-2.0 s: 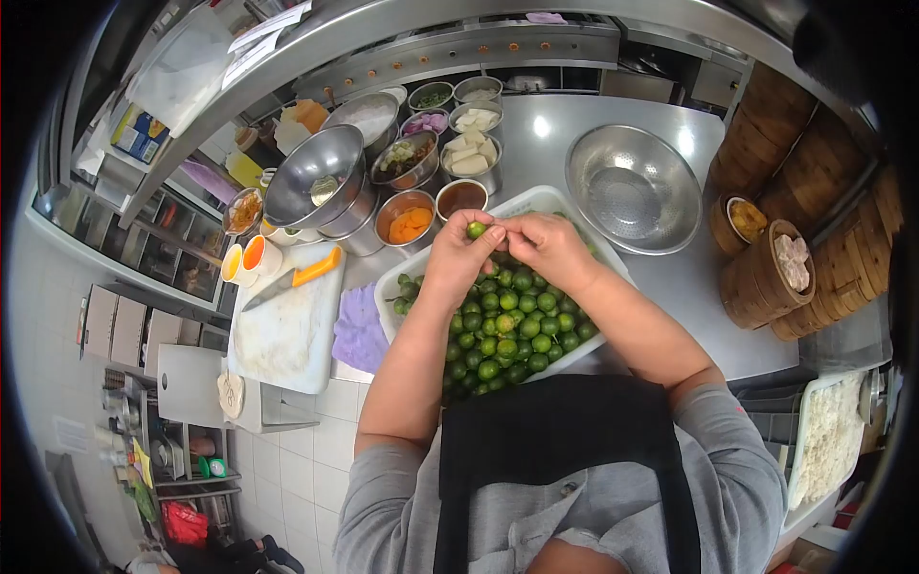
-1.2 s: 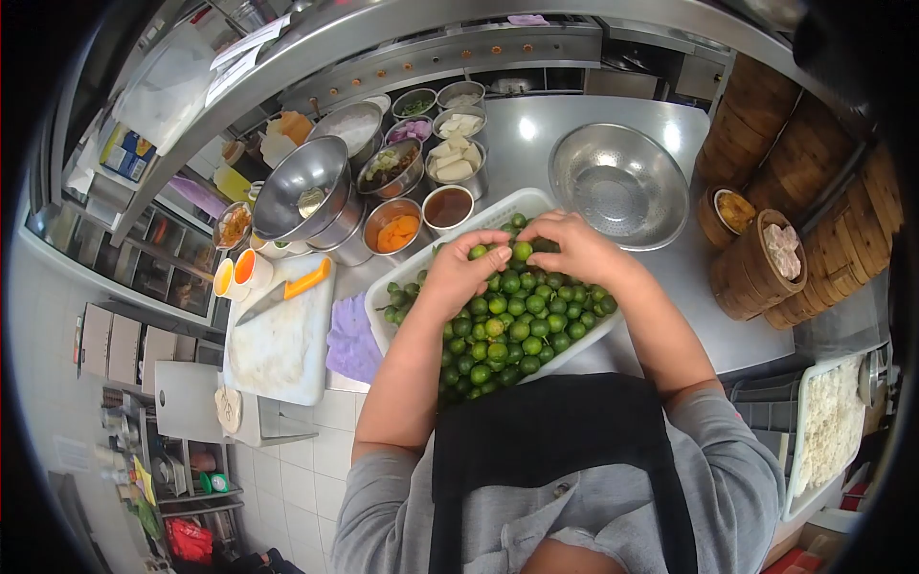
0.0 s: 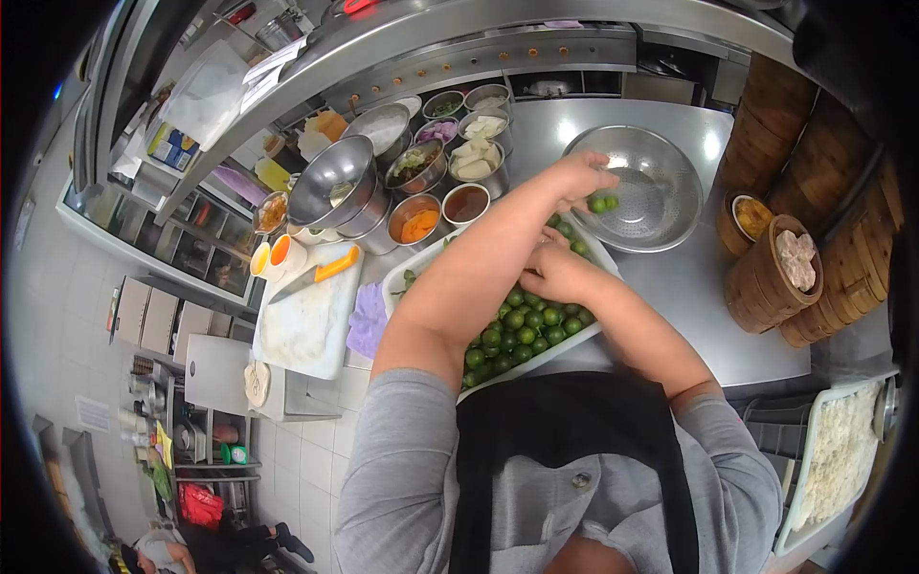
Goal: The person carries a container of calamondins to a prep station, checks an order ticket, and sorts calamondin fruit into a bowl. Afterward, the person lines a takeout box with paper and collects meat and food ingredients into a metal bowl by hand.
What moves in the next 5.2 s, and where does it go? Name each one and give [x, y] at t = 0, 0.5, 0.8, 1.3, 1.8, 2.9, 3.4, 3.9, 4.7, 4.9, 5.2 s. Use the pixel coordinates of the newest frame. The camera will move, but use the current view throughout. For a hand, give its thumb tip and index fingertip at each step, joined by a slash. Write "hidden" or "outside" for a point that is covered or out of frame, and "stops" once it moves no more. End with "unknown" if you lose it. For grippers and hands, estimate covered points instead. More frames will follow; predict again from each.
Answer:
left hand: [616, 175]/[607, 162] [510, 260]/[507, 236] [514, 255]/[500, 238] [511, 242]/[495, 226] [480, 238]/[476, 229] [466, 226]/[463, 213] [493, 237]/[497, 230] [514, 247]/[505, 240] [545, 175]/[539, 153] [503, 235]/[502, 213] [503, 243]/[506, 231]
right hand: [521, 274]/[508, 266] [511, 237]/[512, 236] [515, 239]/[507, 233] [524, 236]/[514, 232] [503, 272]/[496, 253] [514, 259]/[507, 247] [513, 238]/[508, 229] [521, 245]/[523, 237] [527, 267]/[519, 249] [515, 255]/[511, 234] [520, 244]/[514, 235]

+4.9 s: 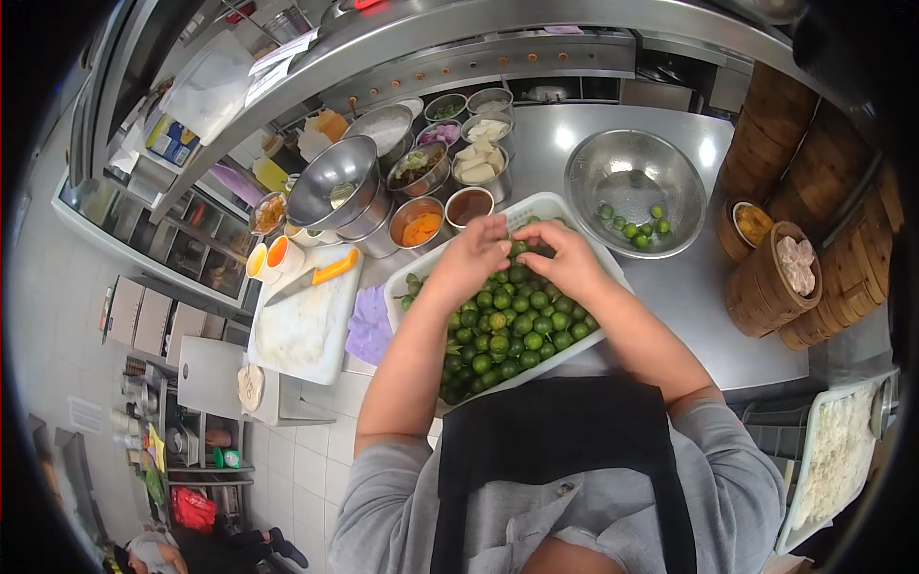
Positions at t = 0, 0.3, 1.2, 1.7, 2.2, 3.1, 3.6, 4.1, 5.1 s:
green calamondin: [518, 248] [510, 249] [477, 241] hidden hidden hidden hidden hidden hidden
green calamondin: hidden hidden hidden hidden hidden [549, 250] [612, 193] hidden hidden
left hand: [512, 239]/[511, 217] [512, 247]/[514, 235] [484, 246]/[480, 225] [490, 252]/[479, 233] [488, 263]/[483, 253] [546, 256]/[551, 233] [609, 173]/[597, 149] [533, 277]/[537, 247] [521, 270]/[530, 250]
right hand: [524, 259]/[520, 238] [529, 249]/[524, 239] [518, 257]/[516, 248] [511, 255]/[506, 249] [514, 268]/[522, 257] [558, 246]/[561, 246] [567, 251]/[563, 243] [558, 274]/[551, 259] [542, 264]/[538, 254]

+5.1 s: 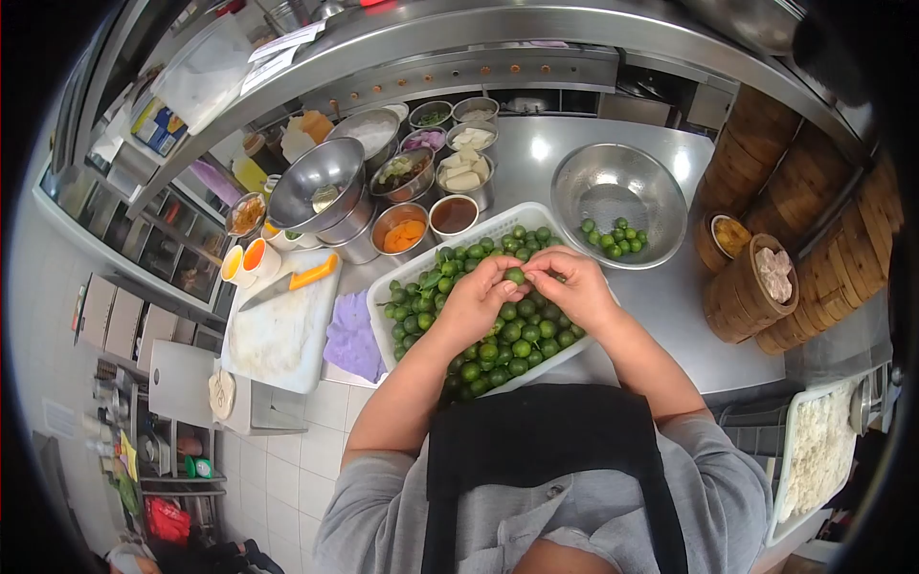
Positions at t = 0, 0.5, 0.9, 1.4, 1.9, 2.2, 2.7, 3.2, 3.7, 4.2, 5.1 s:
green calamondin: hidden [507, 263] [494, 261] [464, 258] hidden hidden hidden hidden hidden hidden hidden
green calamondin: hidden hidden hidden hidden hidden hidden hidden [521, 253] [513, 267] [479, 250] hidden
left hand: [513, 278]/[521, 259] [505, 265]/[510, 245] [506, 261]/[502, 244] [481, 253]/[470, 239] [513, 281]/[501, 265] [514, 280]/[504, 267] [491, 259]/[483, 246] [517, 264]/[509, 241] [518, 277]/[508, 257] [491, 258]/[479, 241] [504, 272]/[489, 248]
right hand: [534, 272]/[530, 263] [522, 258]/[521, 247] [515, 264]/[510, 251] [544, 234]/[540, 230] [519, 263]/[510, 268] [519, 265]/[511, 267] [527, 265]/[516, 251] [531, 255]/[522, 238] [527, 269]/[518, 251] [530, 242]/[522, 237] [525, 249]/[519, 243]

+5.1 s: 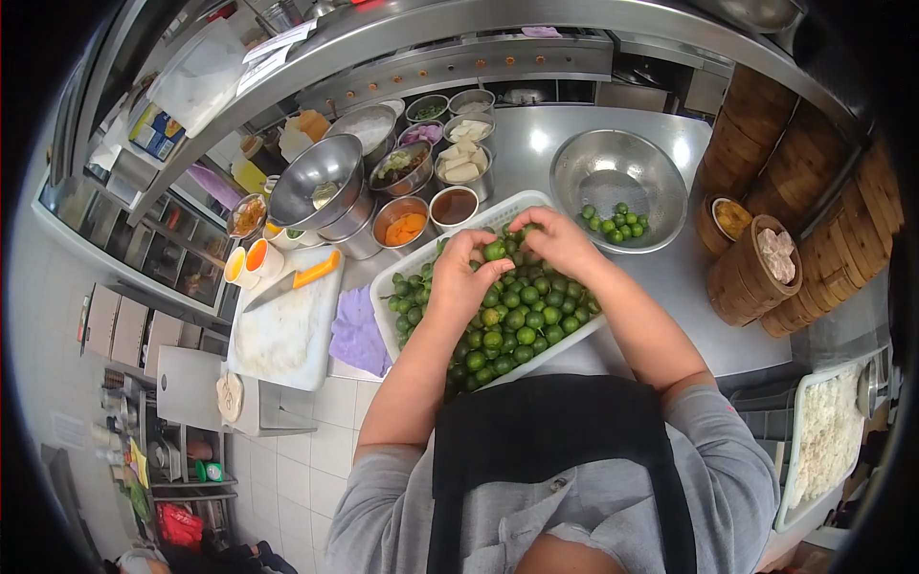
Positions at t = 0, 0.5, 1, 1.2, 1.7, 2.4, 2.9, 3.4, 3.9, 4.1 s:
green calamondin: [495, 250] [501, 263] [480, 260] [484, 261] hidden hidden hidden hidden hidden hidden
green calamondin: hidden hidden [526, 244] [511, 243] [485, 246] [447, 250] [484, 266] hidden hidden hidden
yellow-green calamondin: hidden hidden hidden hidden hidden [483, 318] [509, 249] [513, 259] [544, 204] [598, 192]
left hand: [505, 259]/[490, 236] [517, 275]/[496, 251] [501, 254]/[494, 246] [508, 253]/[504, 252] [484, 233]/[496, 242] [438, 218]/[452, 233] [514, 260]/[509, 248] [526, 267]/[514, 253] [554, 211]/[540, 193] [601, 188]/[584, 171]
right hand: [526, 236]/[520, 230] [514, 255]/[507, 252] [523, 247]/[508, 233] [520, 244]/[507, 230] [502, 248]/[503, 242] [492, 321]/[488, 303] [523, 241]/[513, 239] [526, 241]/[526, 255] [540, 272]/[532, 263] [539, 270]/[533, 264]

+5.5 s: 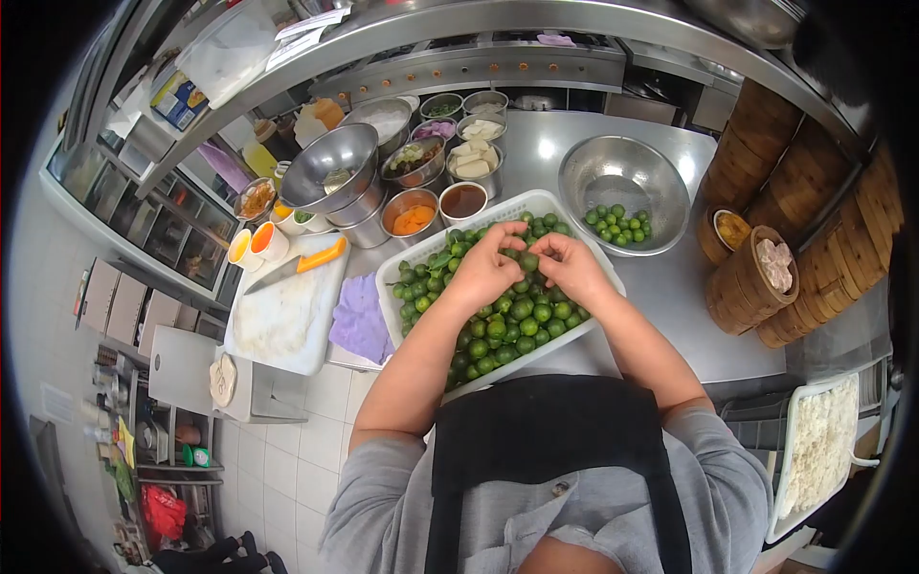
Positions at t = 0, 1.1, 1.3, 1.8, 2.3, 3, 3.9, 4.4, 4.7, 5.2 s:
green calamondin: hidden hidden hidden hidden hidden [536, 279] [523, 252] hidden hidden hidden
left hand: [515, 264]/[521, 227] [524, 254]/[525, 234] [515, 250]/[501, 232] [498, 285]/[491, 272] [472, 294]/[467, 279] [534, 265]/[531, 271] [520, 246]/[521, 245] [527, 247]/[526, 239] [522, 246]/[514, 233] [620, 184]/[617, 158]
right hand: [537, 258]/[530, 252] [535, 245]/[532, 238] [528, 239]/[522, 239] [514, 246]/[507, 245] [524, 267]/[498, 247] [548, 275]/[540, 269] [537, 255]/[533, 247] [532, 252]/[532, 245] [524, 261]/[529, 259] [520, 272]/[514, 260]

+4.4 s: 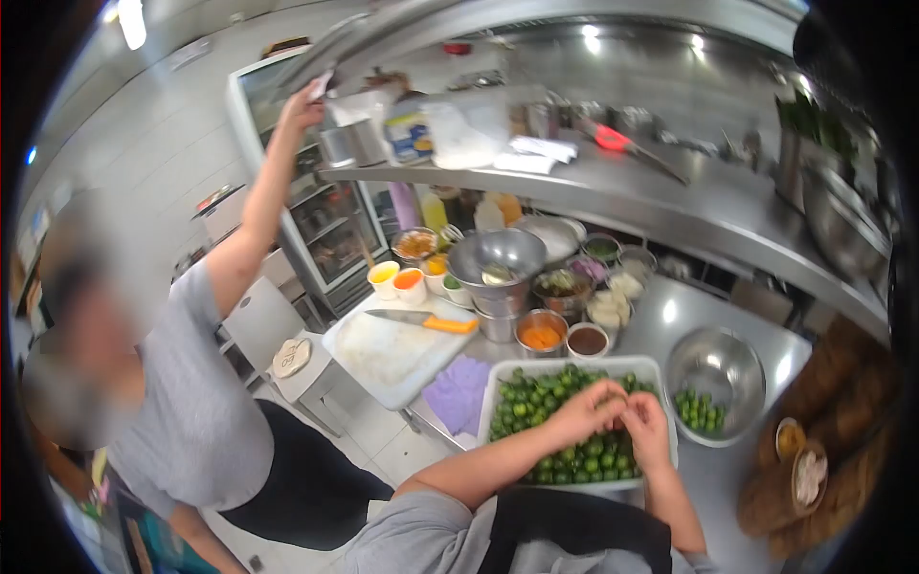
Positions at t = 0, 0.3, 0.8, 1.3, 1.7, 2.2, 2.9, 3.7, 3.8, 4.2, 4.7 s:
left hand: [623, 402]/[625, 396] [620, 399]/[618, 388] [712, 376]/[719, 354] [541, 345]/[551, 345] [481, 402]/[477, 379] [468, 419]/[472, 391] [452, 396]/[466, 375] [453, 394]/[465, 376] [458, 381]/[464, 359] [521, 524]/[537, 537] [691, 517]/[715, 543]
right hand: [624, 407]/[626, 402] [615, 412]/[619, 412] [607, 419]/[607, 407] [625, 406]/[629, 420] [632, 396]/[633, 402] [537, 430]/[534, 428] [423, 414]/[431, 394] [462, 557]/[470, 548] outside unknown

